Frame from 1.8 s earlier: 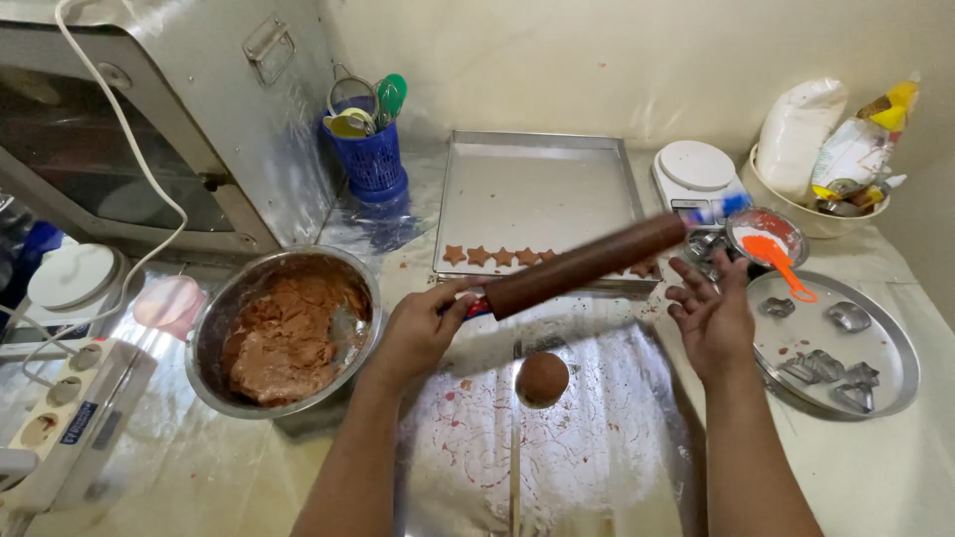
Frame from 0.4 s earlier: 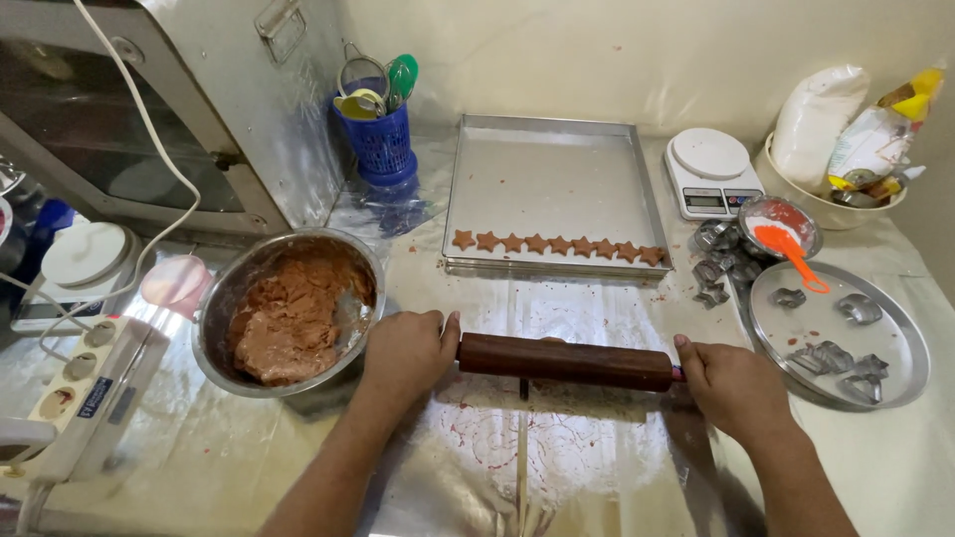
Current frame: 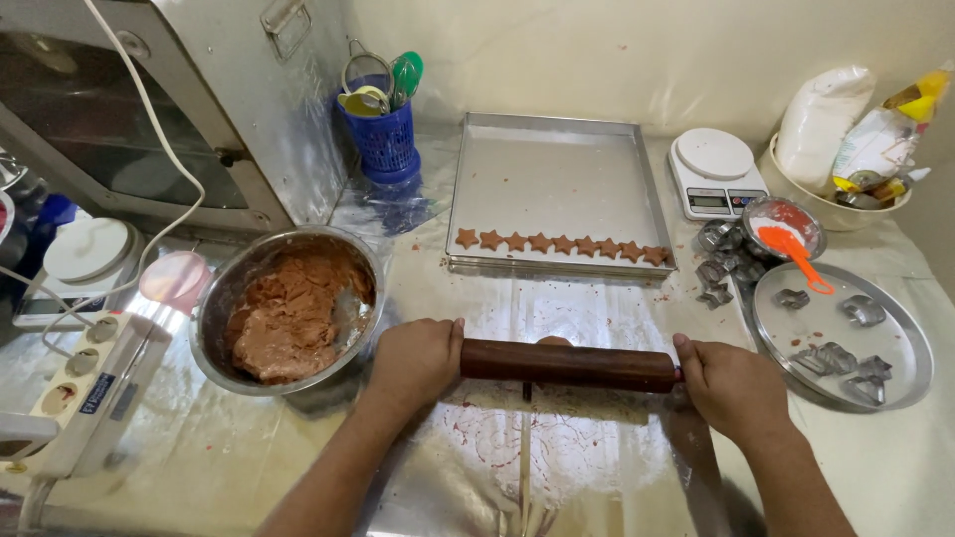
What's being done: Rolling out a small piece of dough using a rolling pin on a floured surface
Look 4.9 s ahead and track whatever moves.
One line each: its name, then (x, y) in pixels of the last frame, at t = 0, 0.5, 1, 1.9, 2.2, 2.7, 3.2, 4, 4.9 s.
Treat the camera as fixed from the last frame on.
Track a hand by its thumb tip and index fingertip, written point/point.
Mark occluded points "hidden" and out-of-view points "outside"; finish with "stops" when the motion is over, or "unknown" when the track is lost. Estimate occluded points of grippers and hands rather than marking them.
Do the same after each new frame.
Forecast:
dark wooden rolling pin: (567, 365) (571, 358) (569, 324) (575, 315) (575, 345) (575, 343) (574, 314) (563, 250) (566, 255)
left hand: (465, 325)/(448, 350) (474, 315)/(452, 337) (470, 284)/(451, 306) (475, 275)/(457, 301) (475, 317)/(456, 340) (474, 319)/(458, 335) (477, 280)/(460, 302) (464, 273)/(458, 313) (457, 271)/(456, 310)
right hand: (680, 341)/(692, 382) (681, 343)/(691, 376) (680, 307)/(687, 337) (679, 293)/(687, 327) (678, 330)/(691, 357) (675, 326)/(686, 354) (669, 290)/(677, 310) (600, 334)/(615, 326) (558, 344)/(561, 317)

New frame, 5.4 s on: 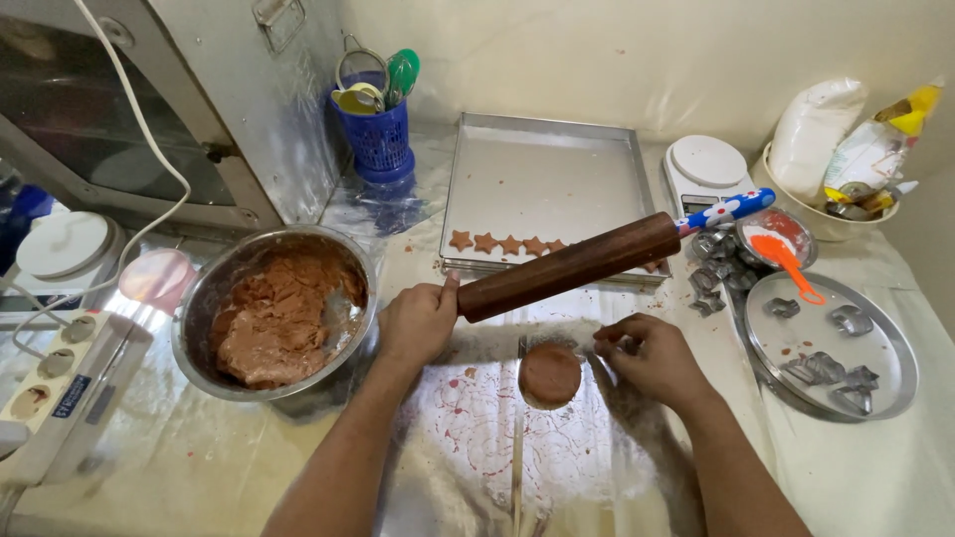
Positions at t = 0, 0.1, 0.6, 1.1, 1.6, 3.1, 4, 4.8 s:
dark wooden rolling pin: (569, 267) (571, 269) (570, 317) (563, 347) (565, 349) (562, 384) (562, 339) (561, 345)
left hand: (457, 279)/(456, 319) (458, 281)/(457, 322) (463, 291)/(445, 331) (464, 302)/(447, 328) (468, 299)/(448, 321) (457, 344)/(435, 374) (461, 298)/(443, 323) (459, 307)/(442, 331)
right hand: (598, 350)/(599, 339) (597, 364)/(592, 352) (681, 386)/(690, 394) (667, 315)/(674, 344) (662, 319)/(671, 355) (675, 375)/(690, 401) (662, 314)/(672, 344) (666, 325)/(671, 357)

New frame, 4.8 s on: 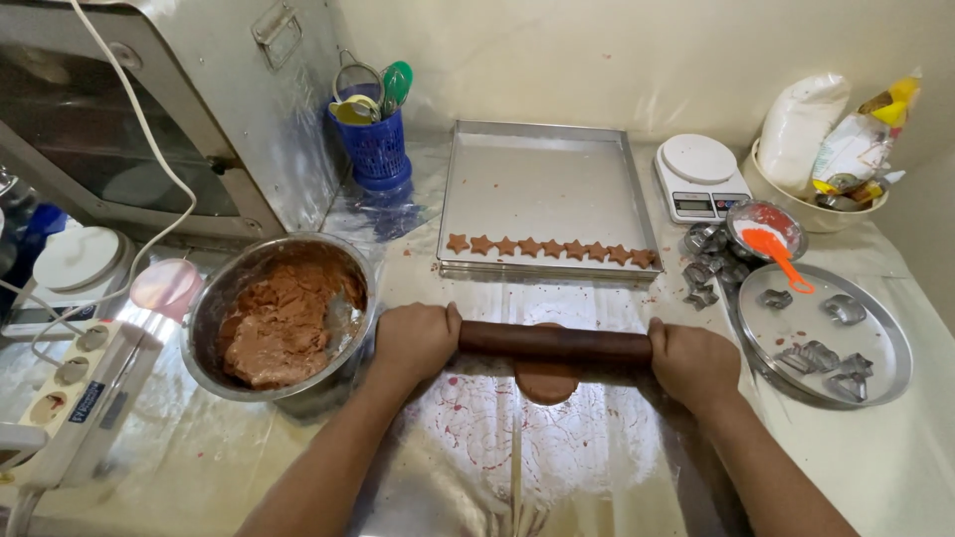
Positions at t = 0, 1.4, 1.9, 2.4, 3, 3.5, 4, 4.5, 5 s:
dark wooden rolling pin: (555, 343) (556, 340) (558, 400) (557, 386) (553, 333) (556, 351) (556, 374) (553, 320) (553, 319)
left hand: (455, 309)/(440, 333) (458, 307)/(439, 332) (453, 376)/(435, 393) (456, 360)/(439, 372) (457, 297)/(445, 313) (457, 321)/(445, 335) (457, 354)/(441, 368) (459, 290)/(448, 312) (460, 289)/(449, 309)
right hand: (657, 322)/(665, 353) (654, 312)/(665, 346) (664, 392)/(680, 422) (658, 371)/(677, 411) (646, 304)/(656, 330) (658, 331)/(671, 363) (659, 359)/(672, 384) (652, 308)/(662, 338) (651, 306)/(661, 340)

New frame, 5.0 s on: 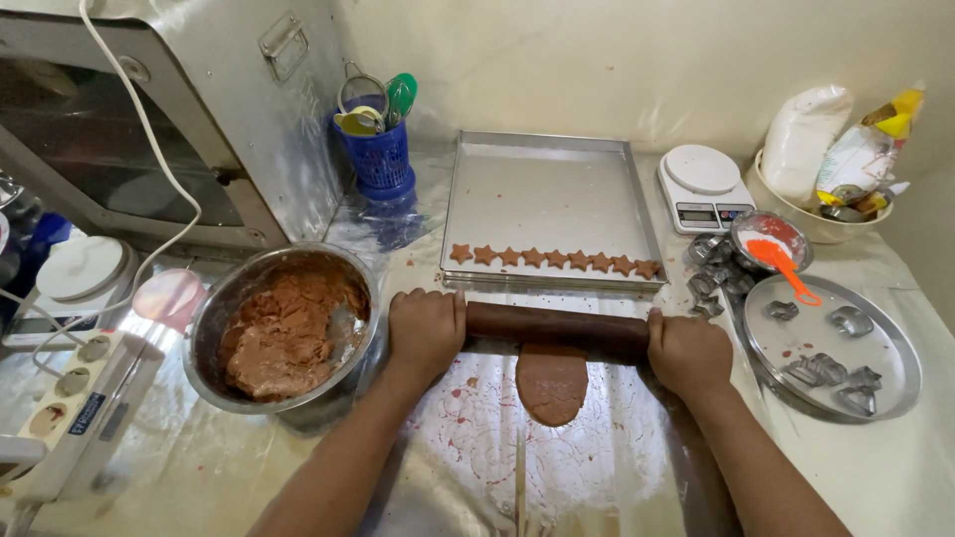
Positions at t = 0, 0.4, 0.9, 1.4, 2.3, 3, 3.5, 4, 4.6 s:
dark wooden rolling pin: (557, 327) (555, 324) (556, 349) (559, 360) (561, 372) (562, 382) (559, 358) (562, 383) (558, 362)
left hand: (463, 297)/(451, 317) (459, 294)/(450, 316) (461, 320)/(456, 307) (451, 331)/(456, 292) (452, 346)/(458, 290) (464, 320)/(453, 274) (462, 297)/(451, 256) (462, 329)/(452, 288) (464, 309)/(454, 270)
right hand: (656, 313)/(666, 347) (650, 307)/(664, 337) (662, 328)/(672, 332) (657, 330)/(658, 313) (662, 363)/(651, 324) (654, 330)/(666, 291) (652, 294)/(663, 261) (657, 328)/(668, 290) (658, 300)/(665, 264)

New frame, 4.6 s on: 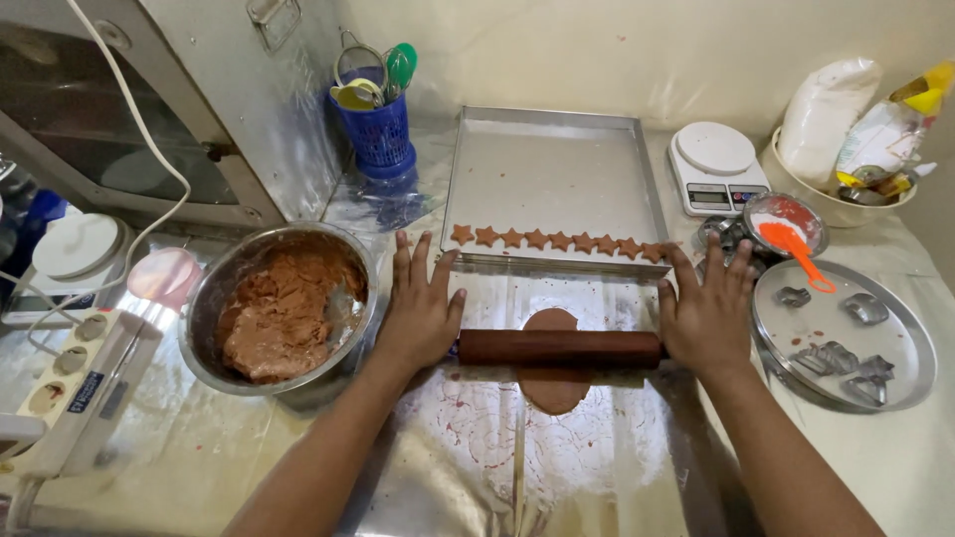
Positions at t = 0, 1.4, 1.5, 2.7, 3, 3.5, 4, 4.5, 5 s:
dark wooden rolling pin: (558, 348) (559, 376) (558, 389) (561, 306) (559, 328) (561, 306) (563, 370) (562, 345) (562, 386)
left hand: (463, 292)/(453, 252) (452, 314)/(444, 268) (452, 333)/(446, 283) (475, 219)/(471, 186) (470, 254)/(462, 220) (476, 228)/(464, 194) (462, 312)/(451, 274) (459, 299)/(460, 259) (455, 348)/(459, 298)
right hand: (663, 286)/(672, 248) (669, 354)/(676, 300) (670, 372)/(677, 317) (654, 245)/(660, 199) (657, 286)/(665, 236) (650, 244)/(664, 202) (664, 345)/(670, 295) (666, 320)/(670, 274) (671, 376)/(668, 324)

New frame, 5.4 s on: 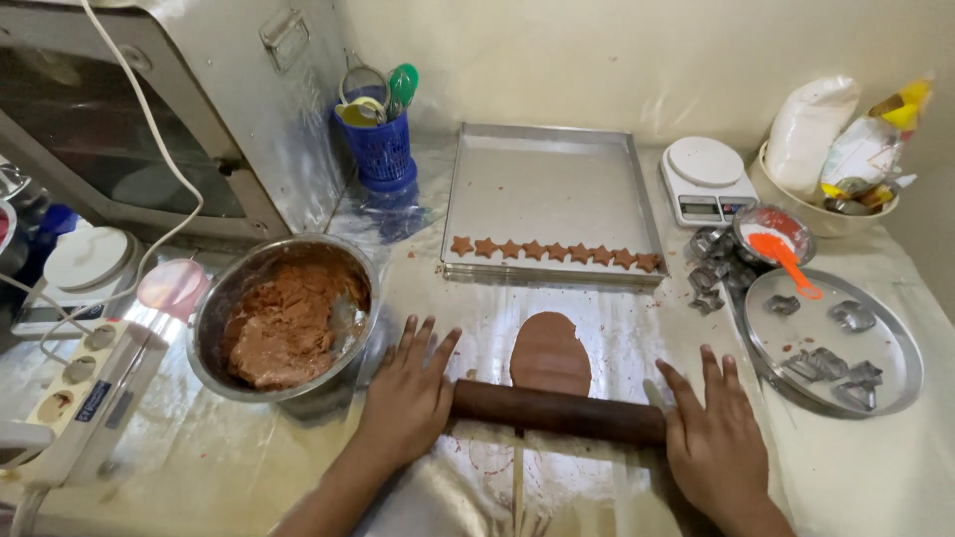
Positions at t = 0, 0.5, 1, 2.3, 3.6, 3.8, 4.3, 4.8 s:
dark wooden rolling pin: (558, 412) (559, 401) (560, 382) (559, 385) (559, 384) (559, 362) (558, 360) (557, 304)
left hand: (451, 381)/(456, 329) (453, 364)/(458, 314) (461, 338)/(441, 366) (462, 345)/(441, 380) (461, 343)/(445, 362) (462, 318)/(447, 337) (462, 317)/(448, 314) (475, 247)/(451, 202)
right hand: (673, 413)/(666, 362) (668, 392)/(669, 369) (668, 367)/(682, 404) (665, 366)/(682, 401) (658, 367)/(668, 389) (660, 340)/(666, 363) (654, 338)/(665, 354) (638, 252)/(652, 226)

